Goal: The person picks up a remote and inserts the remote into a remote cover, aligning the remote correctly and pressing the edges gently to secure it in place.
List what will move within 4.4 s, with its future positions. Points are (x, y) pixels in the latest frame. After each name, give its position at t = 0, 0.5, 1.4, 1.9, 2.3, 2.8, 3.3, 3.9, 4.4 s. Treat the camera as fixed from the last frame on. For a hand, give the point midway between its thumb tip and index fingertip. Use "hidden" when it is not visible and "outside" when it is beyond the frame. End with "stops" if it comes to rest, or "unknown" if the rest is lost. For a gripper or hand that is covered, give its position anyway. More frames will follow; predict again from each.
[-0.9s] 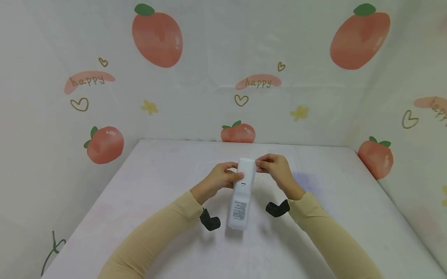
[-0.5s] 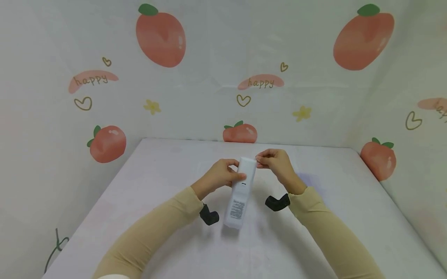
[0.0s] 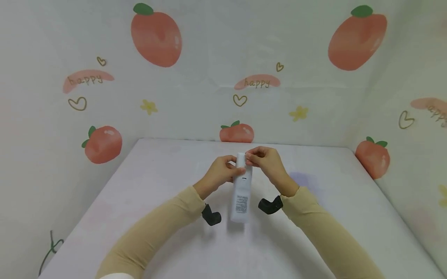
left hand: (241, 169) (240, 166) (237, 166) (237, 171) (234, 167) (232, 165) (236, 160) stops
right hand: (246, 155) (246, 156) (246, 159) (244, 162) (246, 161) (244, 160) (244, 156) (246, 165) (244, 169)

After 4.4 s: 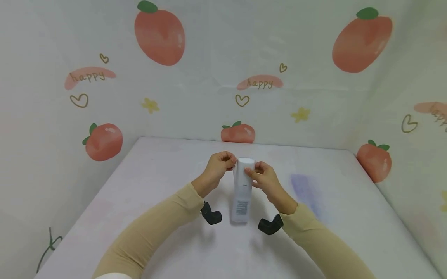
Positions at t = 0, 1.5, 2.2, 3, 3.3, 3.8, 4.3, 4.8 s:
white remote in a clear cover: (242, 191) (238, 191) (245, 189) (243, 183) (242, 176) (245, 174) (245, 171) (243, 177)
left hand: (235, 161) (232, 158) (239, 168) (238, 173) (236, 168) (239, 176) (233, 170) (235, 172)
right hand: (246, 170) (242, 171) (246, 165) (250, 160) (247, 167) (249, 169) (248, 169) (247, 176)

